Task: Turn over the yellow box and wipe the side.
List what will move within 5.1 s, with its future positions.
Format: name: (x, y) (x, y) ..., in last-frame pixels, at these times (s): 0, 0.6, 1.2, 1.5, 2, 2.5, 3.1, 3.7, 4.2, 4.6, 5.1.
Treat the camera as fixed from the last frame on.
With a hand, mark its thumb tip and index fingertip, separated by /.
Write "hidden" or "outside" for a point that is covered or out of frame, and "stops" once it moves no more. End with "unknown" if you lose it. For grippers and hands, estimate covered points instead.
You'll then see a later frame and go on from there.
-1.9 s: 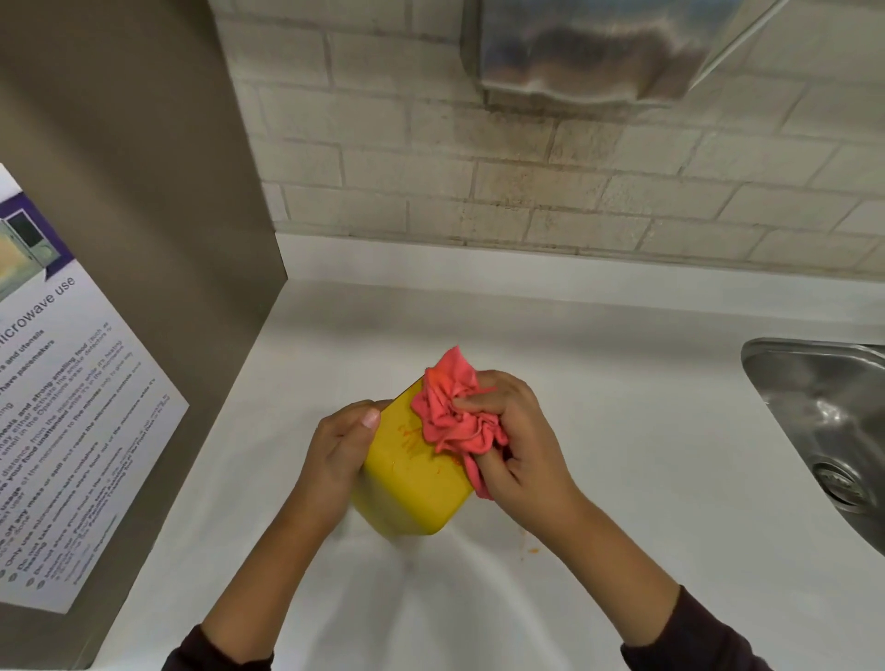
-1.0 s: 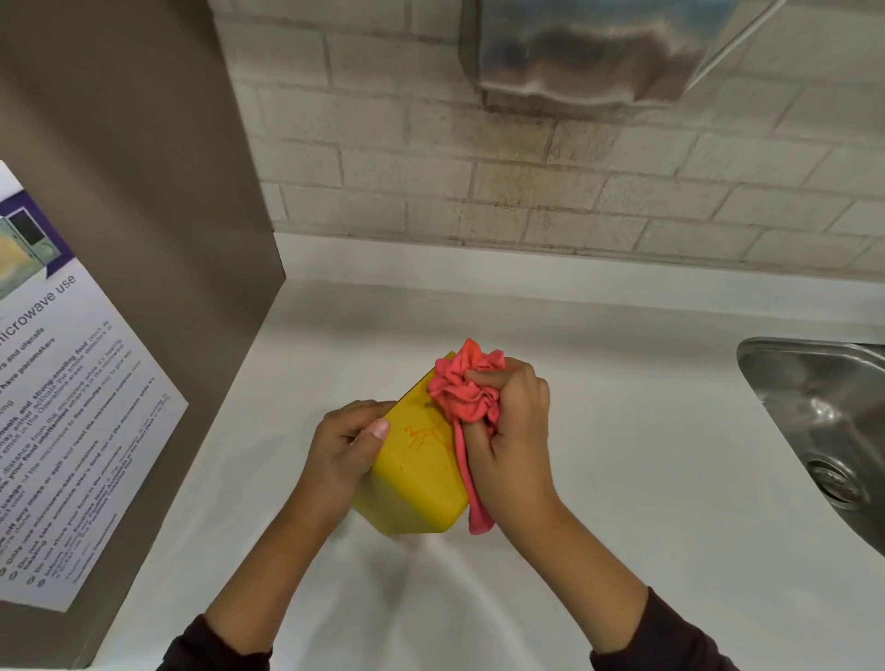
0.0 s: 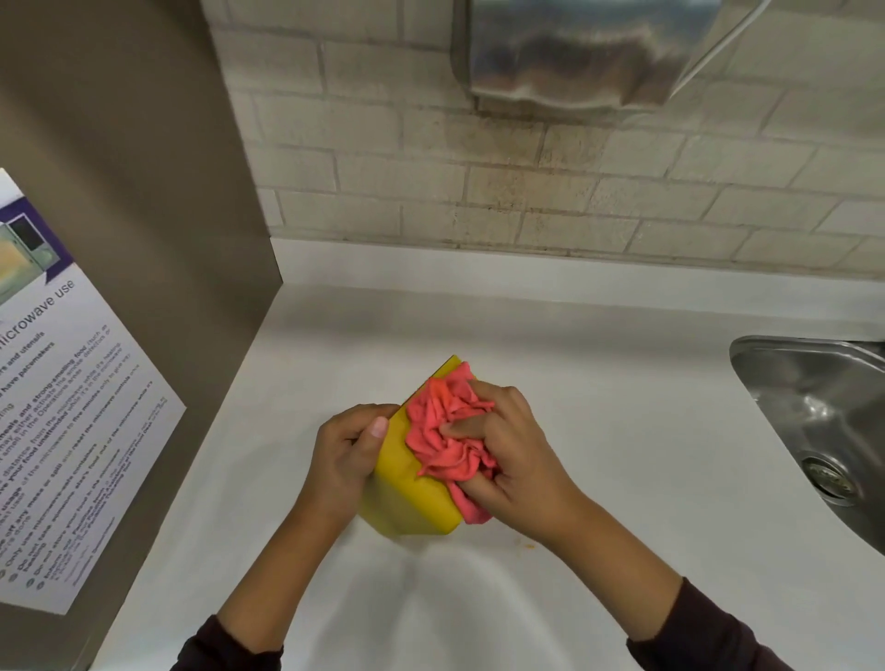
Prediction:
yellow tissue box: (415, 459) (412, 455) (425, 435) (415, 446) (413, 430) (407, 430) (380, 468) (377, 476) (377, 477) (377, 484) (377, 489)
pink rag: (449, 433) (438, 437) (397, 451) (456, 443) (395, 439) (503, 443) (564, 417) (472, 398) (433, 435) (408, 421) (431, 405)
left hand: (386, 411)/(414, 418) (382, 404)/(412, 418) (375, 399)/(403, 418) (380, 411)/(410, 415) (368, 396)/(401, 407) (367, 480)/(387, 415) (339, 481)/(339, 501) (331, 491)/(356, 448) (328, 487)/(350, 439) (331, 494)/(353, 441) (335, 496)/(357, 440)
right hand: (437, 454)/(443, 417) (420, 466)/(432, 427) (385, 475)/(378, 441) (441, 479)/(443, 445) (380, 467)/(379, 436) (516, 439)/(520, 415) (604, 380)/(563, 362) (475, 400)/(483, 369) (430, 439)/(429, 418) (407, 418)/(402, 398) (432, 398)/(426, 373)

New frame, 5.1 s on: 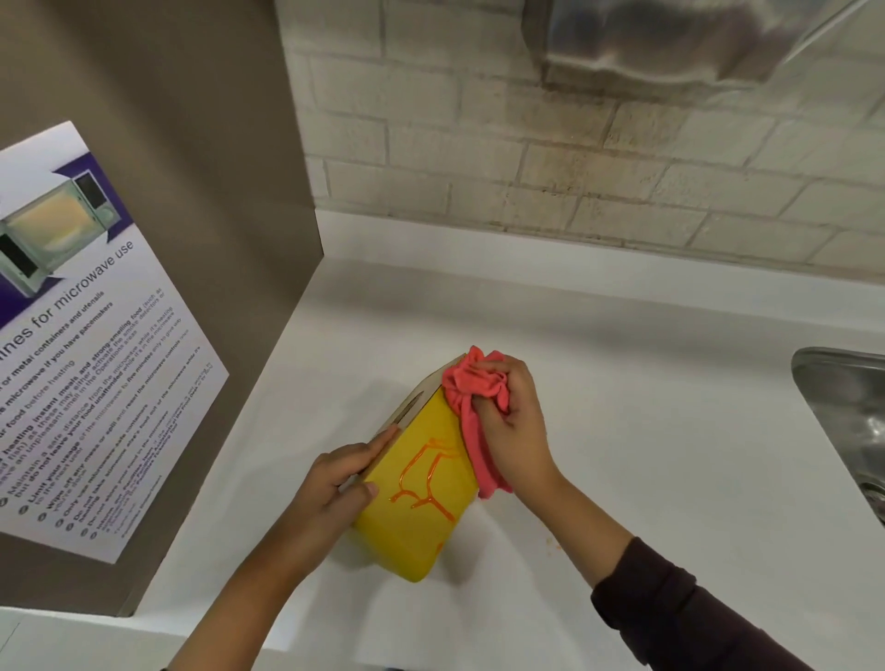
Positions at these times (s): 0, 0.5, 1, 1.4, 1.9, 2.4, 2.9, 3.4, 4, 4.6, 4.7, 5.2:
yellow tissue box: (416, 477) (415, 463) (421, 465) (431, 456) (425, 467) (433, 447) (424, 457) (423, 457) (415, 433) (411, 449) (412, 449) (419, 435)
pink rag: (476, 396) (482, 409) (468, 438) (417, 455) (450, 421) (410, 492) (481, 423) (440, 415) (409, 544) (467, 392) (473, 384) (417, 479)
left hand: (375, 479)/(398, 425) (370, 466)/(391, 426) (372, 471)/(396, 428) (375, 470)/(402, 430) (377, 470)/(405, 426) (360, 442)/(401, 428) (405, 472)/(405, 423) (380, 447)/(405, 424) (346, 436)/(382, 416) (378, 446)/(393, 419) (383, 449)/(396, 420) (373, 443)/(382, 409)
right hand: (477, 388)/(474, 363) (483, 408)/(477, 387) (464, 445)/(464, 417) (406, 468)/(408, 444) (454, 422)/(444, 403) (399, 517)/(390, 484) (476, 419)/(471, 399) (447, 418)/(436, 393) (402, 564)/(389, 552) (464, 377)/(458, 362) (469, 362)/(465, 347) (423, 492)/(408, 458)

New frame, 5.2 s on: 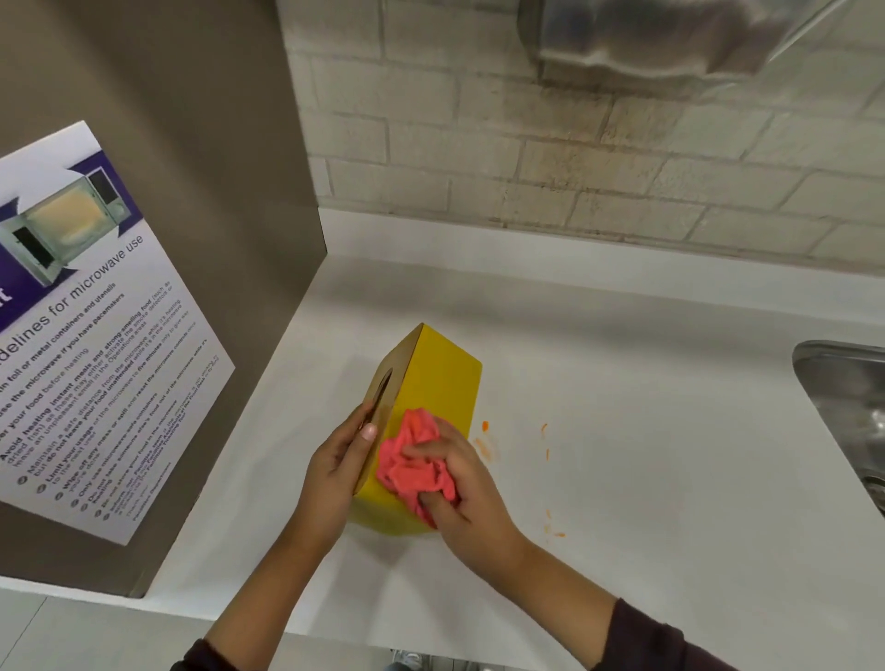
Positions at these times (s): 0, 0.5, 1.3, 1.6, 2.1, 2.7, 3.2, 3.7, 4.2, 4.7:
yellow tissue box: (418, 422) (404, 430) (428, 431) (399, 451) (388, 430) (393, 434) (415, 437) (427, 428) (407, 425) (405, 421)
pink rag: (415, 463) (542, 475) (594, 360) (471, 348) (452, 417) (432, 428) (442, 388) (484, 383) (457, 419) (403, 404)
left hand: (372, 430)/(382, 398) (423, 364)/(392, 407) (395, 495)/(396, 418) (384, 466)/(391, 419) (360, 455)/(376, 408) (382, 446)/(394, 411) (410, 447)/(410, 426) (402, 449)/(404, 430) (393, 443)/(398, 423) (392, 436)/(401, 406)
right hand: (420, 477)/(406, 443) (582, 445)/(542, 424) (601, 320)/(602, 286) (513, 284)/(510, 250) (472, 438)/(455, 350) (419, 454)/(422, 350) (433, 392)/(445, 317) (460, 390)/(474, 330) (443, 446)/(441, 374) (379, 434)/(382, 365)

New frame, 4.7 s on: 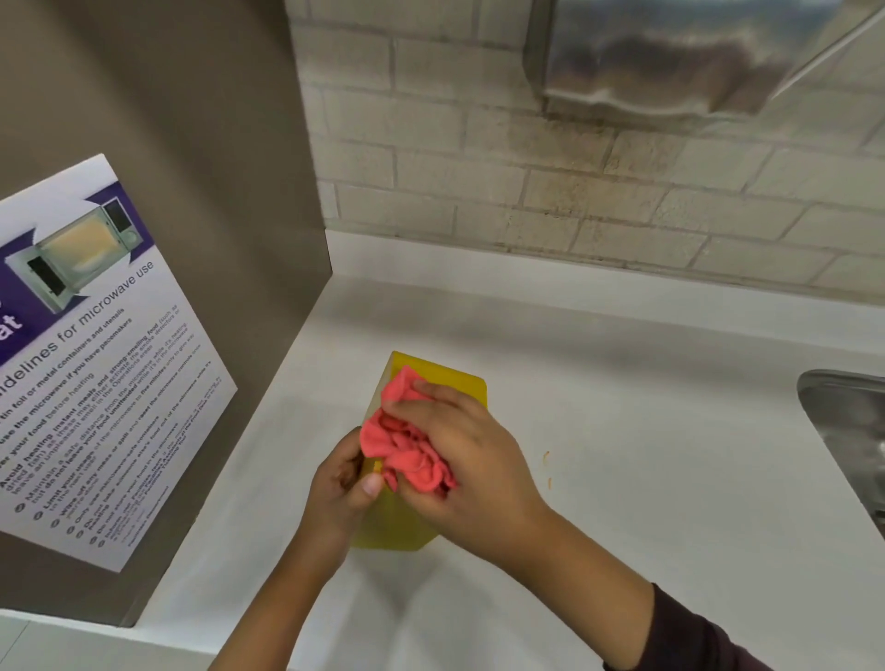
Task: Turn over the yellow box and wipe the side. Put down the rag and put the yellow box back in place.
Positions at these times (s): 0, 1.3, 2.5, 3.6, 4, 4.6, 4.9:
yellow tissue box: (408, 457) (422, 446) (336, 475) (343, 477) (343, 477) (343, 477) (356, 485)
pink rag: (405, 436) (492, 429) (540, 542) outside outside hidden hidden
left hand: (394, 470)/(403, 436) (448, 481)/(430, 450) (422, 464)/(405, 467) outside (764, 502)/(778, 526) (346, 461)/(361, 475) (285, 479)/(279, 451)
right hand: (381, 466)/(385, 397) (471, 460)/(471, 389) (530, 519)/(548, 471) outside (863, 605)/(874, 577) (470, 507)/(470, 470) (389, 558)/(416, 471)

